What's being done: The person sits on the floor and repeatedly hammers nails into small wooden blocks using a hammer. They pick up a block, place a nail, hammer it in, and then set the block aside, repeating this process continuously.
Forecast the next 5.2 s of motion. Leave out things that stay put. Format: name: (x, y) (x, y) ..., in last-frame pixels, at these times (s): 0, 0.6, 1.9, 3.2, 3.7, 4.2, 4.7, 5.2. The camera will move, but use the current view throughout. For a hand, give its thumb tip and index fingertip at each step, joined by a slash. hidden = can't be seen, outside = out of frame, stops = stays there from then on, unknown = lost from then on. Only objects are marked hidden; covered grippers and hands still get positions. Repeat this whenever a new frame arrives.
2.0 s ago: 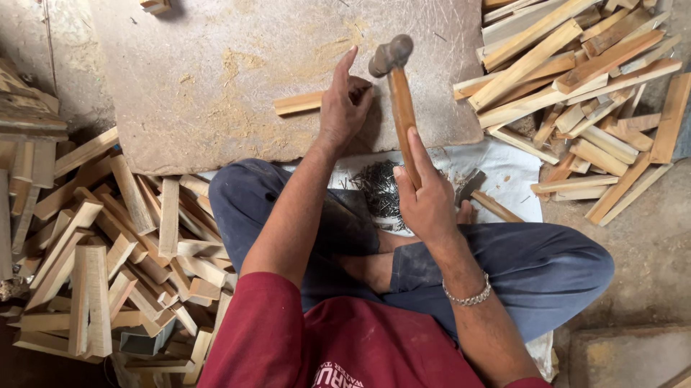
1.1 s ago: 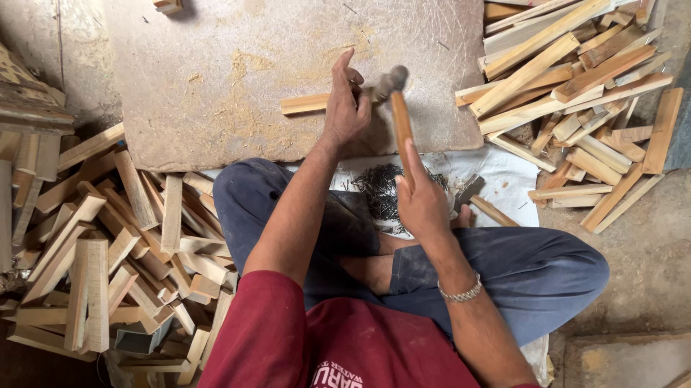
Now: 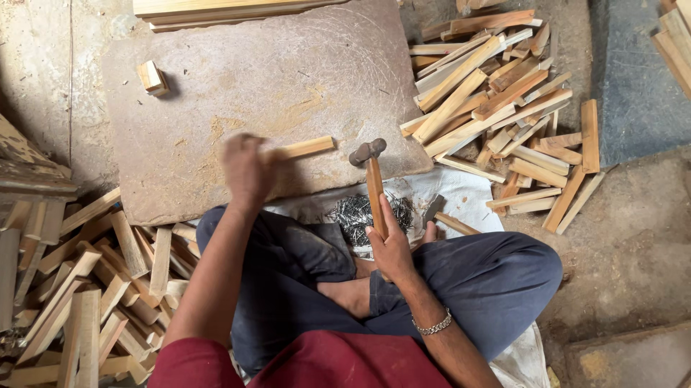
ball-peen hammer with wooden handle: (375, 189) (379, 189) (380, 183) (378, 192) (351, 152) (363, 150) (346, 159) (372, 204)
small wooden block: (297, 150) (297, 150) (297, 150) (276, 158) (283, 156) (290, 156) (285, 157) (294, 147)
left hand: (282, 154)/(266, 146) (347, 204)/(341, 199) (353, 203)/(357, 196) (322, 138)/(322, 132) (330, 140)/(308, 109) (321, 140)/(300, 109) (316, 141)/(300, 114) (295, 150)/(292, 126)
right hand: (368, 229)/(385, 194) (370, 230)/(388, 194) (372, 222)/(392, 183) (370, 232)/(388, 198) (353, 200)/(363, 161) (356, 195)/(369, 161) (353, 204)/(358, 169) (367, 233)/(381, 204)

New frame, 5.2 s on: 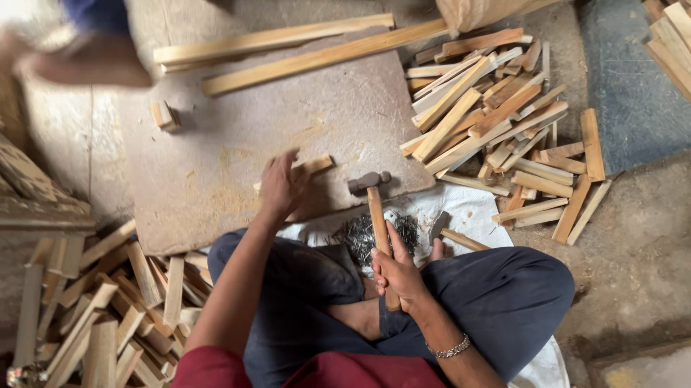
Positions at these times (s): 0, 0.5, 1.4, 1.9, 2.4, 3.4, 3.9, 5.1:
ball-peen hammer with wooden handle: (378, 223) (373, 226) (390, 215) (385, 223) (378, 223) (358, 223) (374, 230) (399, 213)
small wooden block: (299, 171) (411, 121) hidden hidden (495, 150) stops
small wooden block: hidden hidden hidden (149, 240) (299, 168) stops
left hand: (300, 175)/(296, 152) (403, 136)/(395, 104) (117, 285)/(106, 276) (162, 292)/(157, 287) (275, 175)/(268, 180) (339, 251)/(340, 238) (361, 238)/(360, 231) (366, 243)/(364, 233)
right hand: (374, 253)/(387, 223) (367, 251)/(380, 221) (388, 240)/(385, 231) (379, 248)/(378, 236) (373, 248)/(370, 237) (350, 249)/(350, 241) (368, 253)/(364, 242) (412, 251)/(421, 221)

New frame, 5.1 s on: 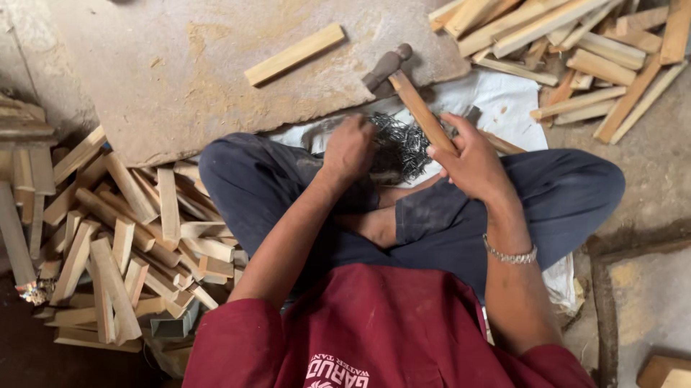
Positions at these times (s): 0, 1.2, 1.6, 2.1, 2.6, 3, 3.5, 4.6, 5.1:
ball-peen hammer with wooden handle: (419, 110) (414, 114) (412, 111) (421, 94) (436, 70) (426, 84) (415, 105) (410, 105) (416, 119)
left hand: (376, 146)/(374, 134) (397, 157)/(399, 152) (393, 155)/(393, 154) (404, 157)/(399, 149) (169, 309)/(152, 316) outside outside unknown
right hand: (431, 155)/(443, 119) (419, 151)/(429, 119) (420, 152)/(430, 121) (433, 137)/(442, 110) (442, 105)/(448, 89) (430, 121)/(438, 99) (419, 145)/(429, 113) (414, 143)/(427, 111) (413, 152)/(421, 120)

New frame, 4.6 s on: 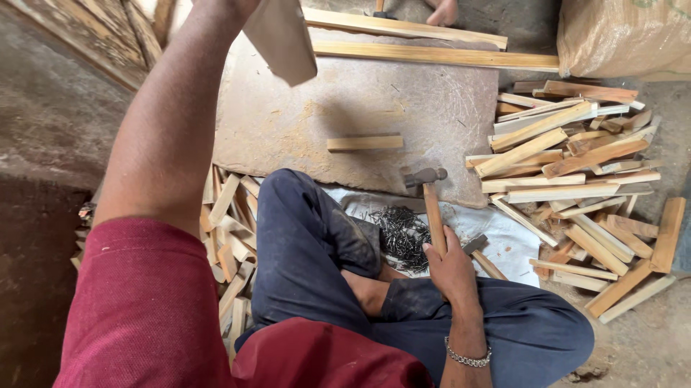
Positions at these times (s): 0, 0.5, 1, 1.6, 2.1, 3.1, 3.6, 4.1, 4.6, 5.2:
ball-peen hammer with wooden handle: (434, 216) (435, 225) (439, 223) (438, 225) (429, 174) (406, 202) (412, 221) (408, 218) (408, 170) (410, 174)
small wooden block: (365, 142) (365, 142) (365, 142) (365, 142) (365, 142) (348, 147) stops
right hand: (427, 245)/(446, 226) (423, 249)/(438, 229) (428, 246)/(433, 233) (427, 249)/(429, 239) (415, 210)/(442, 187) (390, 228)/(398, 217) (404, 243)/(403, 233) (397, 248)/(418, 226) (399, 217)/(416, 187) (402, 221)/(418, 190)

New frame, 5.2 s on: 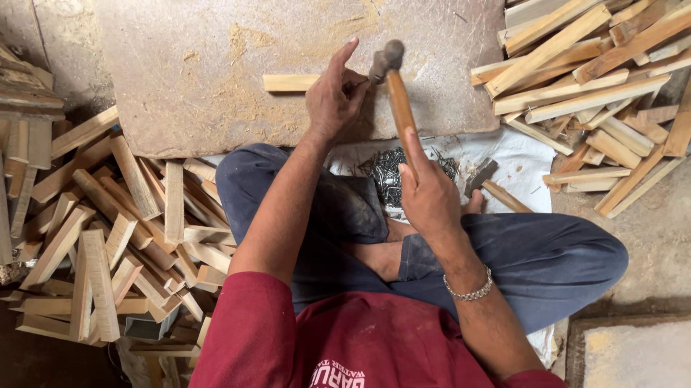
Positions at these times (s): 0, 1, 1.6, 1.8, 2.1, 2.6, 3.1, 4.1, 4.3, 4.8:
ball-peen hammer with wooden handle: (401, 108) (388, 89) (414, 146) (408, 144) (411, 148) (420, 149) (420, 103) (423, 149) stops
small wooden block: (311, 82) (311, 83) (341, 47) (331, 60) (315, 87) (341, 73) (336, 79) (303, 89) stops
left hand: (368, 83)/(350, 41) (356, 78)/(344, 67) (340, 58)/(336, 52) (305, 33)/(279, 30) (291, 82)/(264, 72) (344, 95)/(336, 72) (398, 171)/(398, 170) (351, 69)/(354, 65) (342, 68)/(350, 65) (357, 73)/(358, 70)
right hand: (400, 168)/(415, 127) (395, 144)/(408, 105) (403, 181)/(424, 147) (396, 182)/(417, 150) (399, 182)/(418, 149) (412, 180)/(427, 150) (408, 150)/(432, 111) (416, 185)/(431, 150) stops

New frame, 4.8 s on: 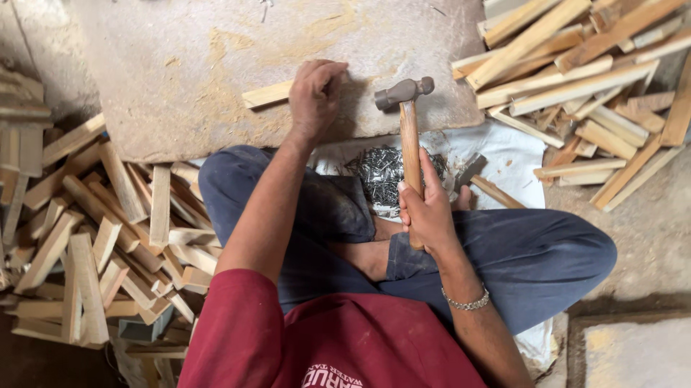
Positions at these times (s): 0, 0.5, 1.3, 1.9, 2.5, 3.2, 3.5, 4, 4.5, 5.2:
ball-peen hammer with wooden handle: (410, 145) (379, 106) (408, 86) (400, 158) (387, 156) (413, 149) (419, 151) (408, 153) (406, 153) (407, 166)
small wooden block: hidden hidden hidden hidden hidden hidden hidden hidden (171, 107) (309, 71)
left hand: (342, 72)/(343, 69) (348, 74)/(326, 36) (334, 76)/(314, 34) (330, 73)/(314, 37) (472, 22)/(476, 1) (113, 176)/(114, 152) (84, 211)/(60, 203) (86, 196)/(51, 182) (64, 128)/(58, 88) (348, 79)/(348, 52)
right hand: (400, 187)/(420, 148) (383, 161)/(397, 119) (388, 153)/(412, 120) (392, 194)/(411, 157) (381, 189)/(395, 156) (409, 178)/(405, 170) (414, 178)/(409, 165) (401, 175)/(397, 163) (402, 178)/(396, 167) (399, 189)/(399, 177)

